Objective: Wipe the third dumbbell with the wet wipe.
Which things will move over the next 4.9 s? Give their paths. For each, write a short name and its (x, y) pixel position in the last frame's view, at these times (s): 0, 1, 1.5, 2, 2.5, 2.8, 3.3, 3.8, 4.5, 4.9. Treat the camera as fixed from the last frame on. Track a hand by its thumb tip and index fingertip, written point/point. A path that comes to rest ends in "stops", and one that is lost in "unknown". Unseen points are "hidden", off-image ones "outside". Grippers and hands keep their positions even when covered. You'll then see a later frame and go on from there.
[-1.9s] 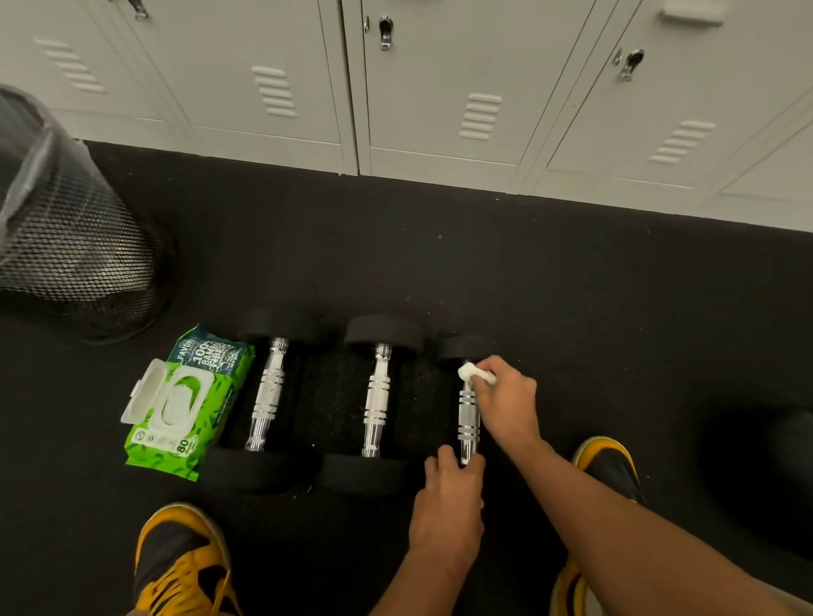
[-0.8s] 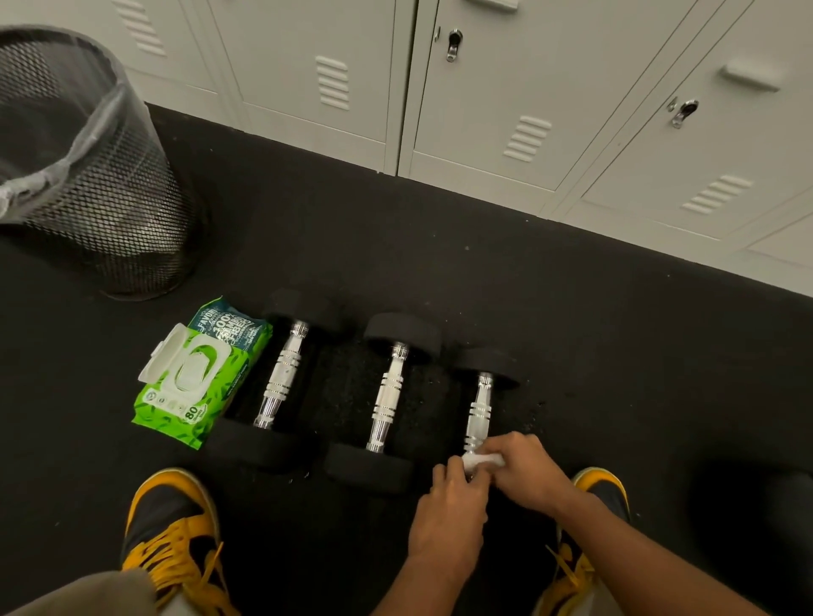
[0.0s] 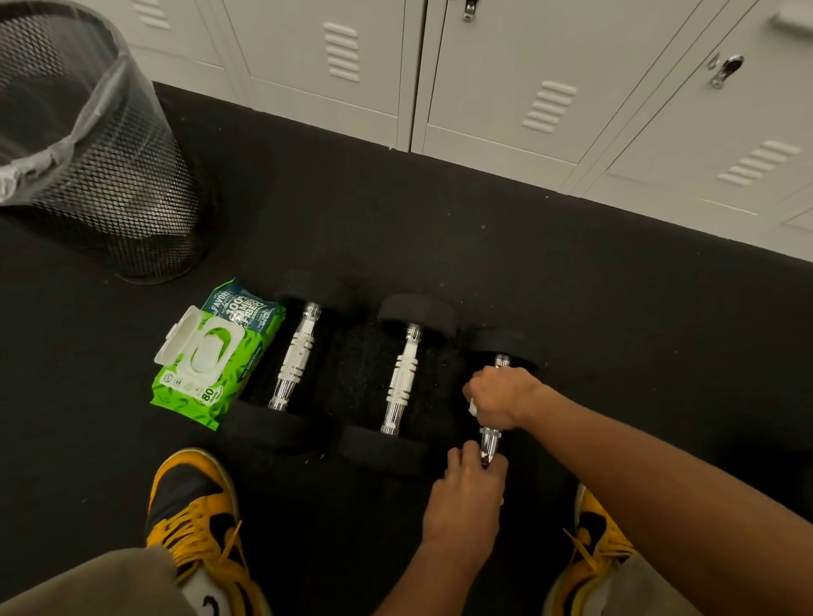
white wet wipe: (474, 408) hidden hidden hidden (471, 440) (483, 441) (493, 456) (500, 448) (490, 441) (491, 426)
small black dumbbell with chrome handle: (494, 413) (493, 415) (496, 409) (499, 397) (497, 398) (496, 399) stops
right hand: (477, 408)/(471, 399) (479, 394)/(477, 384) (467, 415)/(480, 413) (474, 440)/(484, 442) (471, 450)/(462, 450) (478, 448)/(469, 448) (502, 458)/(494, 451) (501, 449)/(498, 427) (500, 458)/(485, 431) (502, 437)/(490, 415)

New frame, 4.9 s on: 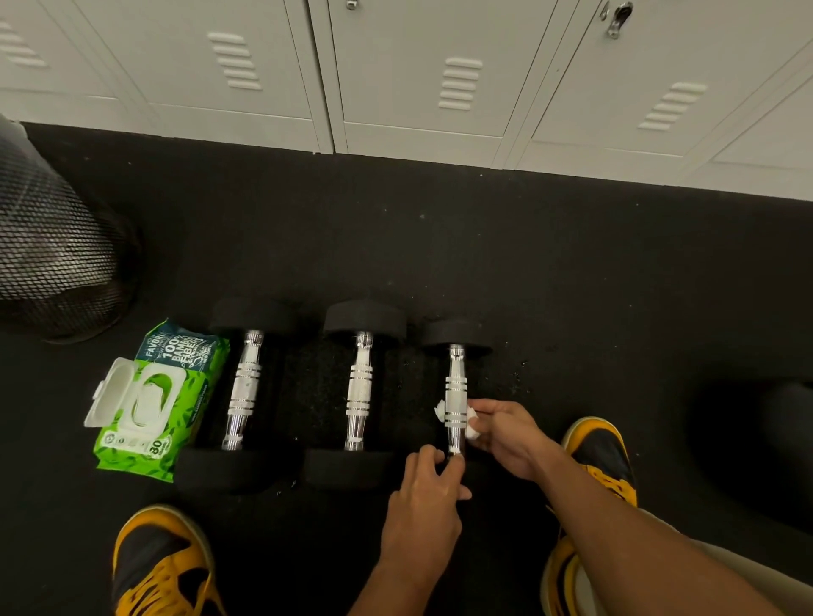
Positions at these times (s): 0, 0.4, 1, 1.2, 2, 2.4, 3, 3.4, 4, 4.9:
white wet wipe: (460, 418) (459, 388) (473, 368) (469, 367) (437, 361) (436, 376) (439, 425) (454, 391) (465, 363) (460, 423)
right hand: (472, 427)/(457, 407) (471, 398)/(461, 379) (471, 373)/(475, 356) (469, 376)/(468, 354) (455, 387)/(433, 344) (453, 391)/(432, 365) (446, 438)/(429, 424) (470, 394)/(457, 381) (459, 357)/(463, 363) (456, 424)/(458, 415)

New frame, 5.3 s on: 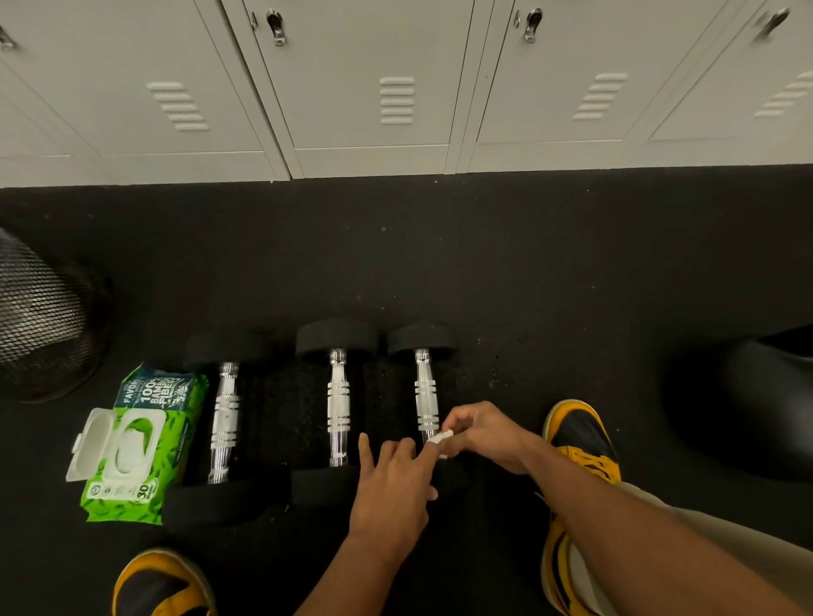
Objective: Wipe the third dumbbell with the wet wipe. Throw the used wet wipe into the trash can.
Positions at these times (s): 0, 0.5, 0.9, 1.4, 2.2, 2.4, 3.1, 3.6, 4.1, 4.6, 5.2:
white wet wipe: (441, 438) (435, 365) (430, 377) (432, 412) (437, 429) (438, 418) (426, 365) (417, 378) (419, 415) (438, 437) (433, 429)
left hand: (428, 480)/(435, 435) (421, 481)/(429, 442) (410, 482)/(417, 444) (410, 482)/(417, 440) (413, 482)/(419, 439) (409, 483)/(416, 441) (408, 481)/(413, 450) (411, 483)/(415, 444) (413, 481)/(416, 445) (418, 483)/(423, 436) (397, 499)/(399, 450)
right hand: (440, 449)/(438, 438) (433, 362)/(440, 358) (427, 380)/(429, 374) (429, 414)/(434, 413) (443, 442)/(441, 429) (440, 431)/(435, 417) (427, 373)/(426, 362) (432, 386)/(419, 376) (442, 428)/(422, 406) (449, 445)/(431, 441) (443, 435)/(431, 422)

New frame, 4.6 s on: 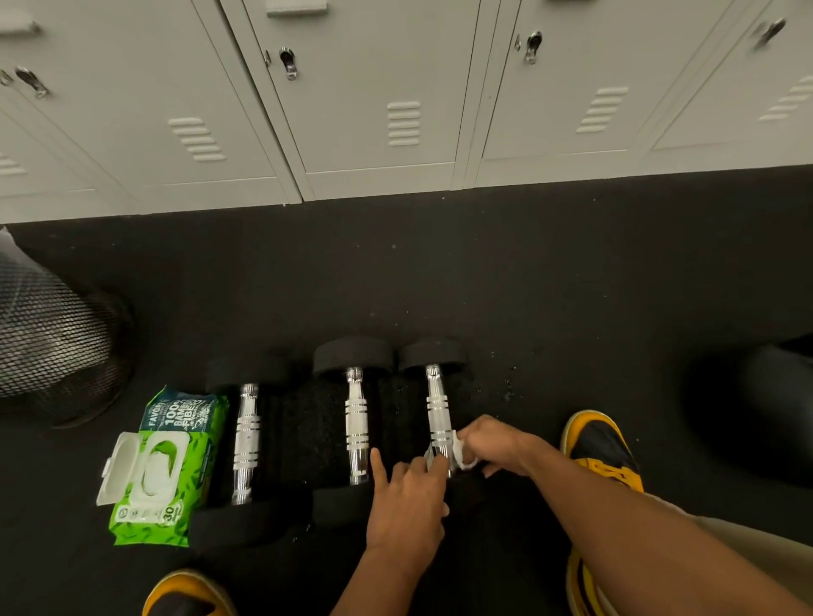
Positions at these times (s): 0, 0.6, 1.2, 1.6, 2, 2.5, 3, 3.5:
white wet wipe: (455, 452) (451, 445) (391, 402) (248, 366) outside hidden outside outside
left hand: (438, 500)/(441, 452) (418, 517)/(418, 468) (335, 441)/(312, 385) (129, 445)/(83, 326) unknown
right hand: (466, 461)/(448, 456) (461, 451)/(448, 438) (410, 420)/(393, 407) (277, 397)/(268, 347) outside unknown

